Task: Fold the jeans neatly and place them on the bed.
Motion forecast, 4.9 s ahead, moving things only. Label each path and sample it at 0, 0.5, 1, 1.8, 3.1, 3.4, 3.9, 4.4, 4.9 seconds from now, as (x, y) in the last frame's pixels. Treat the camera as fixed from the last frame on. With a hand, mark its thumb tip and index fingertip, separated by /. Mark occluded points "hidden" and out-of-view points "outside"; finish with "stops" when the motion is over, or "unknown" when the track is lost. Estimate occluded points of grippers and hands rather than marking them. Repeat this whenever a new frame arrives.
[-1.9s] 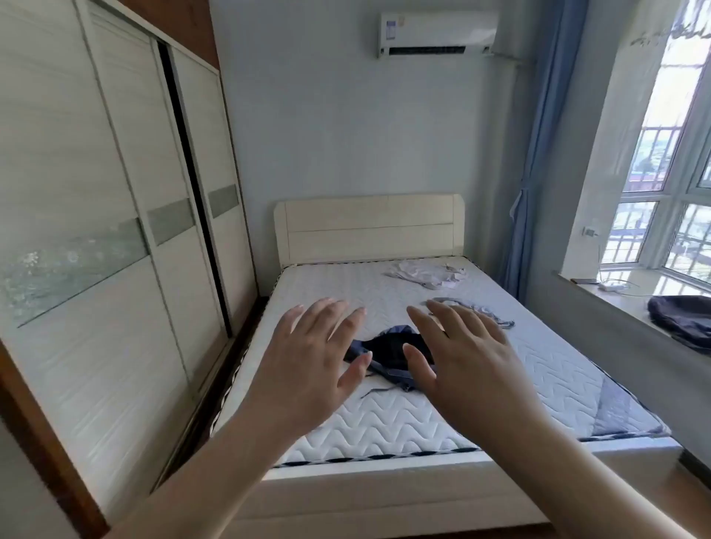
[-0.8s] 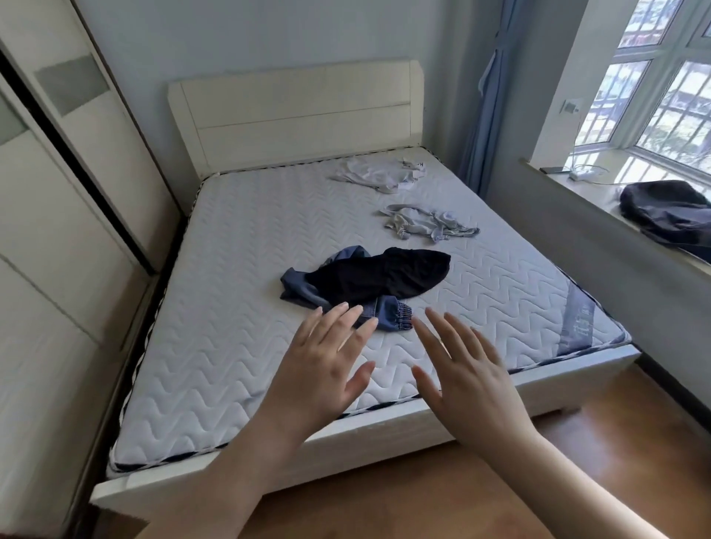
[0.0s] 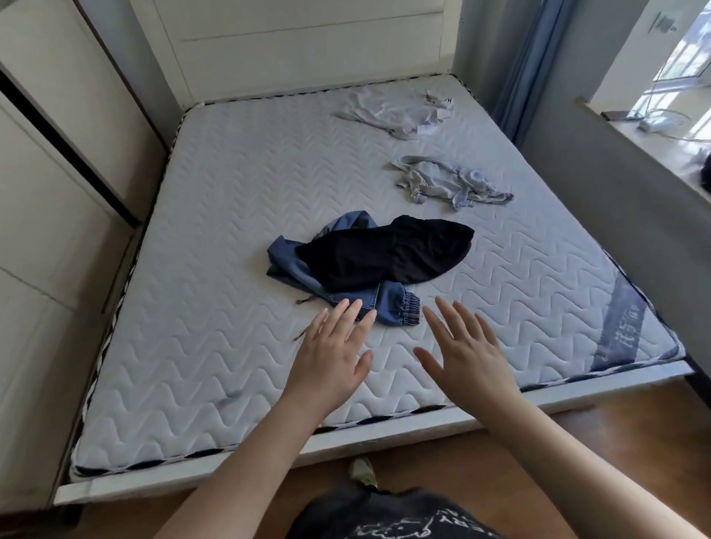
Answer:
blue denim jeans: (331, 283) (331, 283) (331, 283) (337, 279) (371, 261) (377, 236) (375, 180) (401, 118) (393, 137)
black shorts: (387, 252) (387, 252) (387, 252) (387, 252) (426, 209) (445, 180) outside stops
left hand: (366, 352)/(366, 314) (397, 309)/(401, 282) (413, 294)/(413, 276) (403, 326)/(407, 302) (334, 230)/(340, 227) (309, 202)/(311, 199) (277, 34)/(264, 14) outside outside
right hand: (417, 344)/(429, 301) (439, 316)/(447, 286) (444, 297)/(441, 275) (433, 314)/(433, 296) (428, 279)/(434, 278) (439, 210)/(452, 212) (491, 31)/(491, 27) outside outside

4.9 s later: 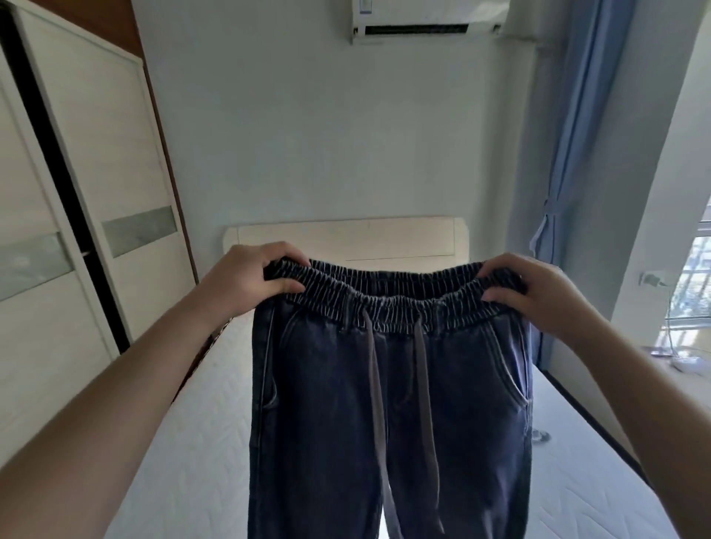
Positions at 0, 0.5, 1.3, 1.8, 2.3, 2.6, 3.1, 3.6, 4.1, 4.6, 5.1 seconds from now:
blue denim jeans: (391, 411) (388, 431) (388, 423) (395, 418) (388, 412) (385, 419) (375, 423) (395, 427) (395, 438) (401, 452) (418, 495)
left hand: (306, 288)/(309, 265) (298, 306)/(287, 302) (288, 295)/(279, 295) (339, 278)/(330, 282) (362, 282)/(352, 283) (360, 278)/(352, 292) (339, 302)/(335, 297) (331, 320)/(326, 308) (333, 362)/(333, 293) (394, 368)/(394, 317) (409, 379)/(397, 334)
right hand: (479, 297)/(480, 279) (479, 339)/(487, 326) (470, 296)/(475, 303) (422, 283)/(414, 289) (405, 283)/(401, 272) (410, 311)/(386, 287) (427, 311)/(429, 288) (414, 320)/(416, 304) (401, 333)/(407, 312) (400, 346)/(416, 311) (473, 427)/(452, 429)

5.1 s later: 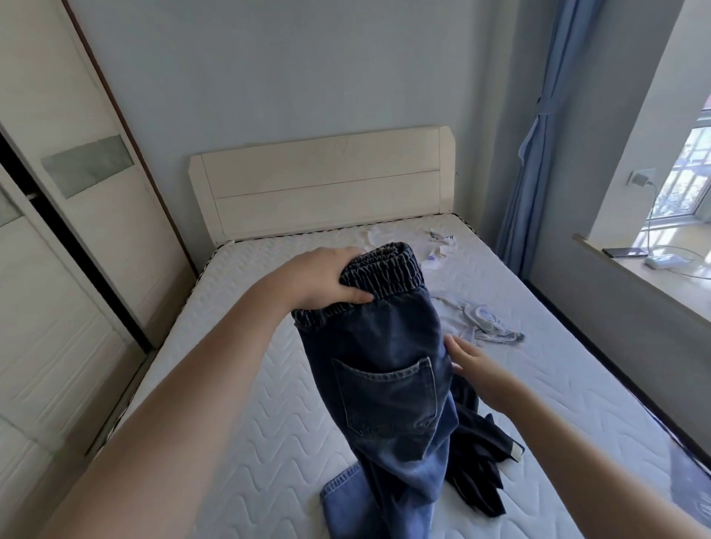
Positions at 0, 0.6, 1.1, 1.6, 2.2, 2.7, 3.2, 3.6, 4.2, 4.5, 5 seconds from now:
blue denim jeans: (389, 400) (395, 413) (403, 394) (454, 343) (525, 345) (477, 493) (433, 468) (390, 457) (311, 512) (246, 529) outside
left hand: (372, 295)/(361, 251) (379, 303)/(367, 271) (343, 292)/(340, 260) (286, 308)/(273, 278) (252, 341)/(257, 314) (257, 506)/(259, 465) (241, 499)/(240, 472) (232, 520)/(224, 505) outside outside outside
right hand: (442, 336)/(423, 339) (459, 388)/(421, 417) (460, 347)/(425, 361) (513, 259)/(491, 254) (624, 158)/(617, 141) (546, 338)/(549, 332) (462, 344)/(474, 349) (399, 361)/(402, 354) (310, 427)/(321, 429) (254, 461)/(262, 457) (202, 488)/(211, 484)

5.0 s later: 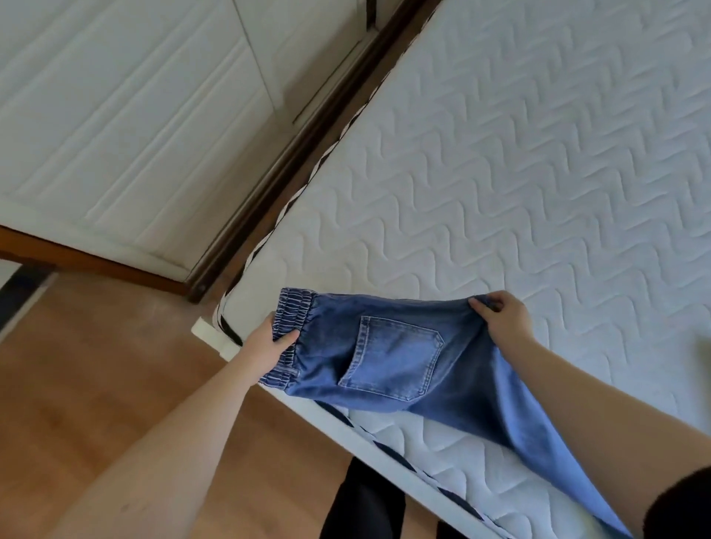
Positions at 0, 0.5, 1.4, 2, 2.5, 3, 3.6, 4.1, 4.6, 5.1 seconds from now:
blue denim jeans: (450, 365) (421, 325) (423, 319) (439, 340) (468, 362) (502, 374) (548, 388) (466, 357) (464, 358) (503, 375)
left hand: (299, 329)/(288, 310) (291, 292)/(274, 278) (336, 315)/(337, 285) (326, 310)/(331, 285) (534, 437)/(543, 411) (573, 476)/(579, 473) (618, 414)/(583, 400) (405, 329)/(387, 299) (511, 394)/(522, 380) (627, 458)/(632, 438)
right hand: (469, 302)/(478, 303) (432, 259)/(438, 260) (361, 327)/(361, 298) (386, 325)/(386, 297) (582, 473)/(600, 441) outside (607, 456)/(618, 419) (526, 397)/(520, 377) (570, 440)/(570, 418) (658, 531)/outside

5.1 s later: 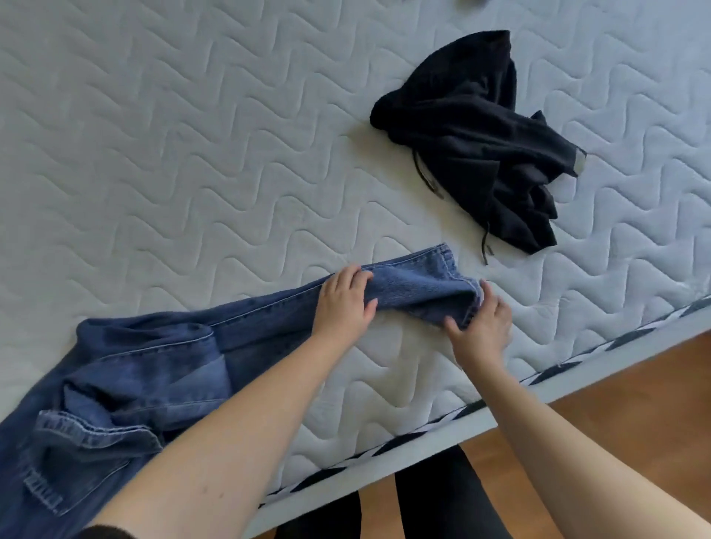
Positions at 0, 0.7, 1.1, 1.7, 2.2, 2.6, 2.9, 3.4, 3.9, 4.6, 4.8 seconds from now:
blue denim jeans: (206, 367) (332, 325) (336, 325) (307, 337) (299, 349) (264, 353) (261, 352) (251, 366) (248, 366) (240, 372) (237, 370)
left hand: (373, 298)/(367, 275) (416, 244)/(414, 233) (411, 215)/(419, 214) (374, 261)/(358, 242) (355, 247)/(348, 243) (274, 294)/(265, 287) (264, 291)/(260, 284) (245, 300)/(243, 295) (197, 311)/(203, 308) (163, 312)/(162, 317) (158, 303)/(157, 313)
right hand: (446, 319)/(480, 287) (503, 298)/(506, 300) (484, 295)/(484, 291) (451, 298)/(454, 309) (425, 331)/(424, 347) (323, 368)/(325, 380) (336, 381)/(338, 397) (299, 414)/(300, 421) (283, 388)/(287, 411) (260, 316)/(248, 313) (272, 315)/(255, 309)

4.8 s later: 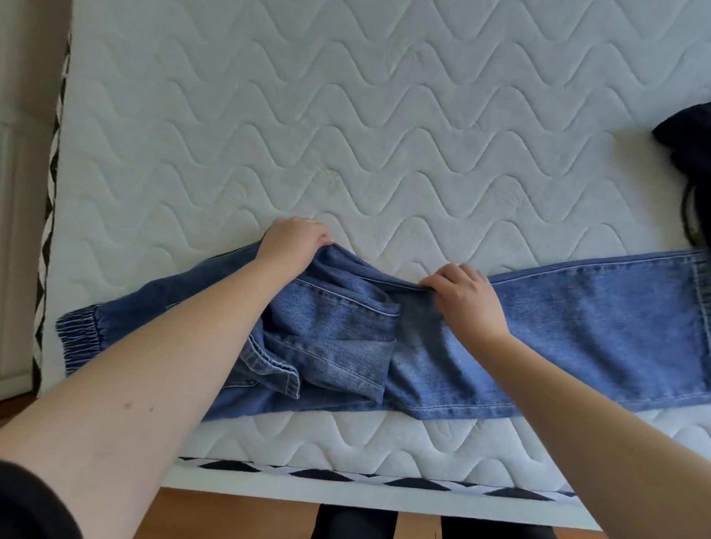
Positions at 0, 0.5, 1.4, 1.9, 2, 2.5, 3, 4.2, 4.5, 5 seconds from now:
blue denim jeans: (383, 339) (386, 336) (379, 334) (376, 334) (377, 334) (378, 327) (383, 323) (424, 324) (458, 335) (481, 329)
left hand: (330, 233)/(320, 242) (351, 258)/(351, 256) (307, 256)/(306, 258) (311, 256)/(311, 254) (308, 253)/(301, 253) (304, 239)/(286, 238) (298, 232)/(284, 233) (520, 261)/(514, 250) (572, 268)/(566, 257) (592, 278)/(616, 238)
right hand: (442, 300)/(429, 286) (414, 273)/(415, 270) (367, 258)/(373, 258) (380, 272)/(383, 266) (382, 268)/(390, 267) (394, 250)/(410, 248) (413, 249)/(419, 241) (642, 338)/(692, 312) (687, 358)/outside (707, 347)/outside

